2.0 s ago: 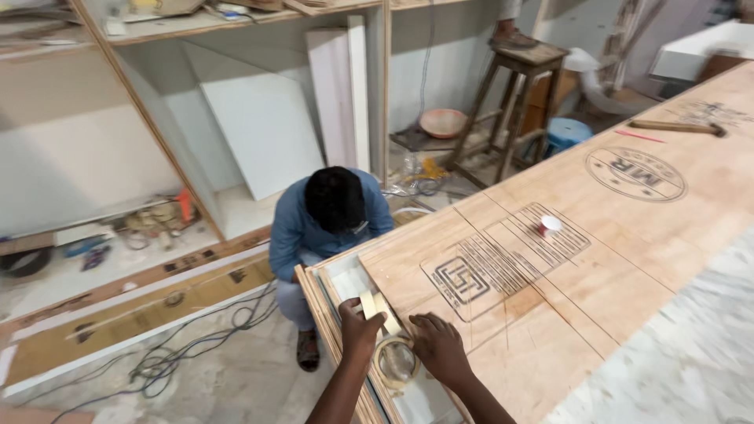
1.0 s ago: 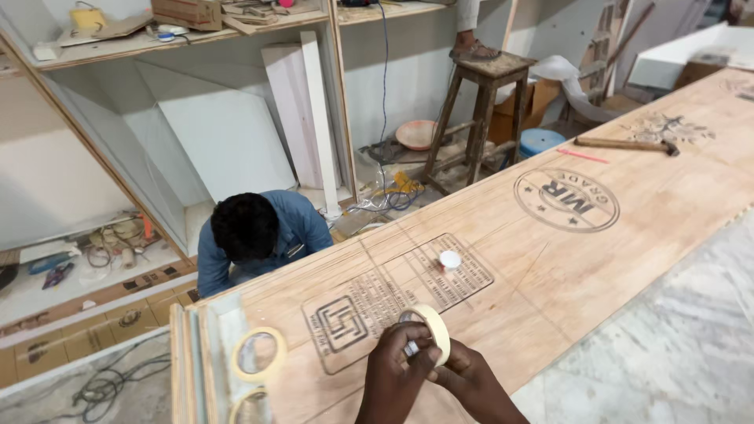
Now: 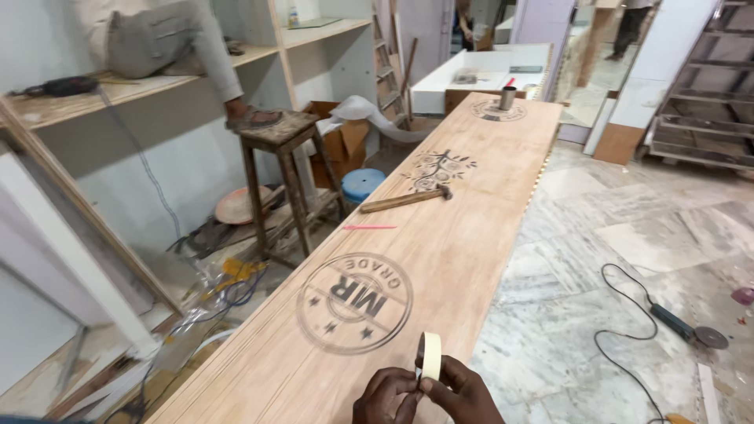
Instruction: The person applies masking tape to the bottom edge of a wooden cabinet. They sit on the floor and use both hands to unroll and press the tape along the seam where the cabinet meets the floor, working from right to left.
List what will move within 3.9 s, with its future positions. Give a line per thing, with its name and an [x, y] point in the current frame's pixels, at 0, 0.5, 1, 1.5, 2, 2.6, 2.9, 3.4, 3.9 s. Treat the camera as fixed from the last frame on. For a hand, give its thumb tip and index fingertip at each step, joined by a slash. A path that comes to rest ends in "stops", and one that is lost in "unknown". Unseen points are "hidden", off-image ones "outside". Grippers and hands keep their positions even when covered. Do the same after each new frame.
wide cream masking tape roll: [429, 358] [462, 272] [486, 213] [536, 174] [579, 143] [606, 128] [602, 94] [590, 90] [582, 90]
left hand: [415, 391]/[413, 386] [457, 294]/[454, 295] [494, 224]/[490, 220] [539, 185]/[535, 184] [586, 150]/[582, 140] [600, 128]/[596, 128] [599, 96]/[595, 92] [588, 94]/[584, 94] [583, 90]/[580, 90]
right hand: [423, 378]/[420, 361] [463, 288]/[456, 285] [498, 235]/[494, 227] [547, 179]/[541, 183] [586, 155]/[582, 157] [594, 137]/[593, 130] [602, 106]/[600, 98] [596, 96]/[592, 90] [586, 100]/[578, 95]

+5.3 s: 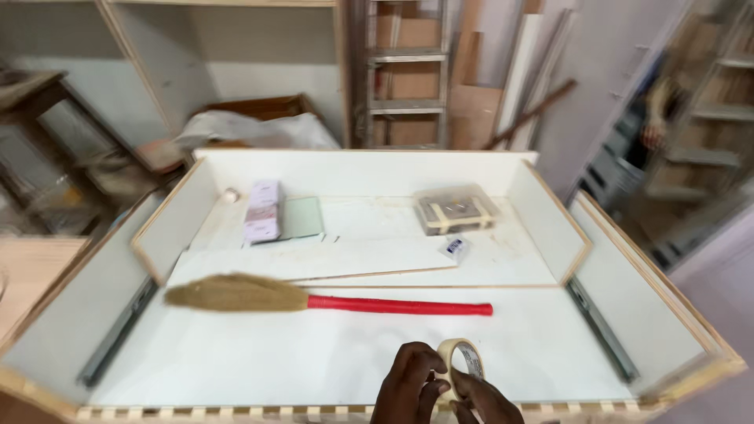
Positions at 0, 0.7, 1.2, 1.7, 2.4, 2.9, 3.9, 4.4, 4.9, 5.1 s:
wide cream masking tape roll: [459, 366] [422, 330] [420, 317] [420, 308] [427, 308] [480, 373] outside outside outside outside
left hand: [445, 383]/[441, 371] [411, 361]/[401, 347] [377, 355]/[365, 345] [374, 351]/[364, 341] [379, 349]/[369, 338] [408, 339]/[395, 325] outside outside outside outside
right hand: [454, 400]/[454, 367] [425, 356]/[425, 328] [406, 346]/[406, 329] [407, 339]/[410, 324] [414, 337]/[417, 323] [460, 381]/[451, 375] outside outside outside outside

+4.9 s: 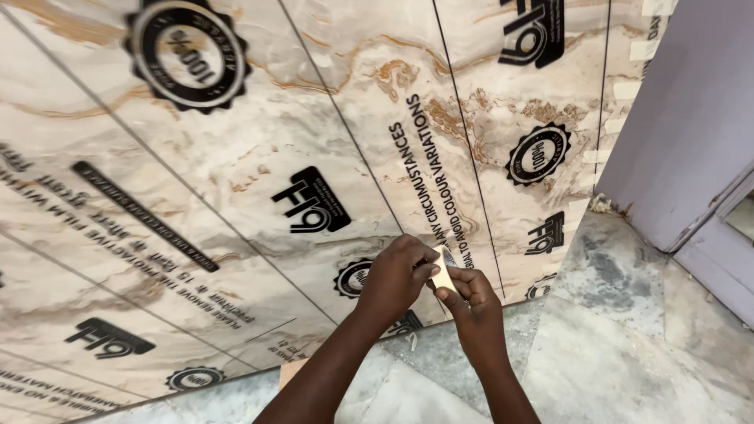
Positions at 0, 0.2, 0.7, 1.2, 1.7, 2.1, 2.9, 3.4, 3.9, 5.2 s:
wide cream masking tape roll: [444, 272] [446, 270] [445, 280] [436, 336] [427, 366] [421, 362] [421, 359] [421, 360] [421, 359] [427, 349]
left hand: [438, 268]/[433, 261] [435, 260]/[429, 255] [442, 272]/[434, 265] [424, 303]/[428, 295] [425, 327]/[423, 322] [420, 326]/[419, 322] [418, 325]/[409, 324] [419, 322]/[415, 343] [416, 314]/[407, 332] [409, 321]/[415, 322]
right hand: [441, 290]/[445, 274] [438, 289]/[447, 271] [438, 285]/[447, 265] [437, 313]/[431, 315] [427, 342]/[423, 347] [424, 336]/[418, 342] [418, 330]/[417, 342] [416, 332]/[413, 341] [415, 330]/[415, 341] [421, 326]/[417, 332]

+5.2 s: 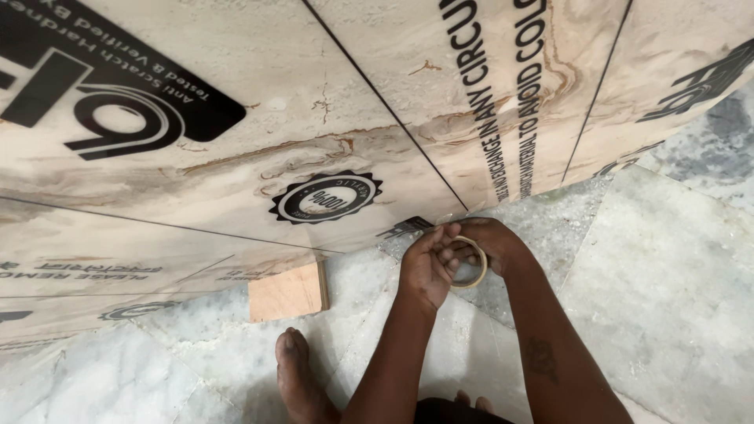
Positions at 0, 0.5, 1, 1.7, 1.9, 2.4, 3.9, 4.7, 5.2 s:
wide cream masking tape roll: [464, 261] [461, 252] [454, 250] [495, 264] [512, 260] [436, 284] [432, 280] [432, 287] [430, 288]
left hand: [438, 228]/[446, 228] [438, 234]/[437, 228] [438, 238]/[440, 229] [423, 261]/[417, 245] [474, 315]/[486, 303] [424, 264]/[416, 256] [422, 248]/[410, 274] [430, 246]/[423, 252] [420, 236]/[399, 250]
right hand: [454, 228]/[448, 235] [449, 223]/[443, 229] [454, 222]/[449, 229] [515, 238]/[505, 239] [539, 231]/[529, 227] [434, 272]/[425, 252] [432, 240]/[424, 250] [430, 246]/[423, 256] [432, 255]/[426, 258]

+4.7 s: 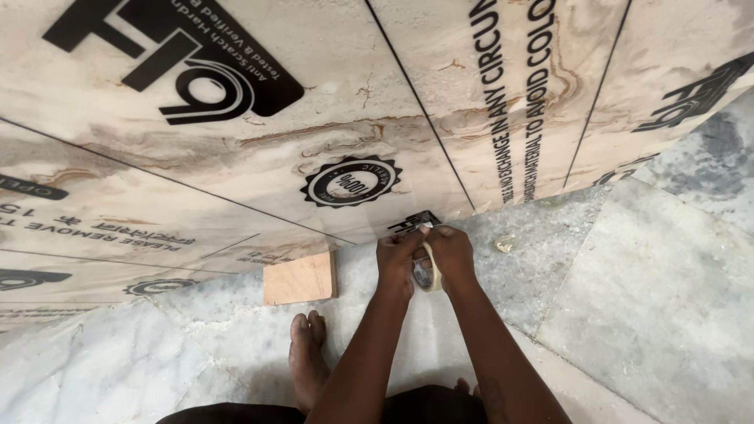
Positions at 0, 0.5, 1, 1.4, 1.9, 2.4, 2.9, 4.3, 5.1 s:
wide cream masking tape roll: [426, 265] [425, 266] [436, 268] [442, 261] [438, 253] [436, 251] [438, 248] [460, 266] [507, 242]
left hand: [426, 227]/[420, 232] [417, 219]/[398, 233] [428, 217]/[404, 230] [426, 224]/[405, 234] [415, 226]/[404, 234] [411, 234]/[420, 230] [413, 226]/[420, 224] [427, 225]/[423, 234] [492, 215]/[485, 216]
right hand: [426, 229]/[420, 238] [427, 235]/[422, 240] [426, 228]/[427, 241] [427, 226]/[426, 234] [429, 223]/[430, 234] [432, 223]/[431, 230] [431, 222]/[430, 231] [480, 241]/[469, 241] [497, 224]/[496, 209]

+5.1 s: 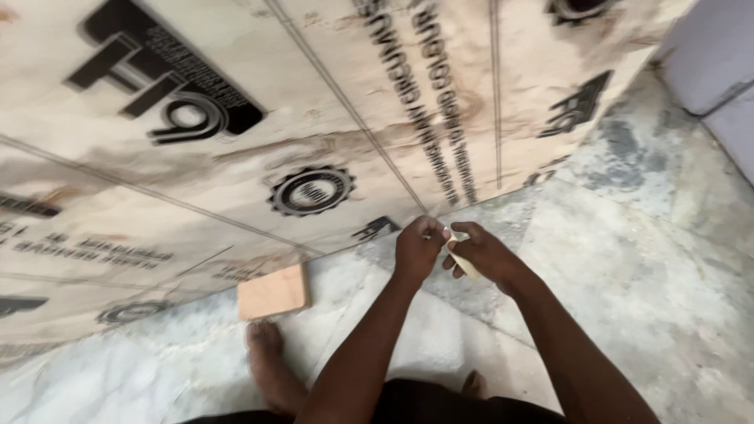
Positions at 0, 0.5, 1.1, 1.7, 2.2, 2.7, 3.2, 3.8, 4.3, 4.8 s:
wide cream masking tape roll: [462, 256] [520, 245] [523, 237] [537, 241] [531, 238] [526, 231] [518, 220] [518, 219] stops
left hand: [447, 231]/[441, 232] [512, 201]/[508, 200] [495, 220]/[517, 193] [472, 223]/[516, 182] [472, 230]/[516, 178] [507, 204]/[513, 202] [498, 199]/[506, 192] [495, 194]/[499, 191] [498, 199]/[503, 191] [501, 201]/[506, 190]
right hand: [451, 239]/[450, 225] [513, 213]/[509, 225] [514, 203]/[509, 213] [530, 207]/[526, 221] [514, 208]/[515, 218] [506, 199]/[514, 216] [504, 195]/[504, 203] stops

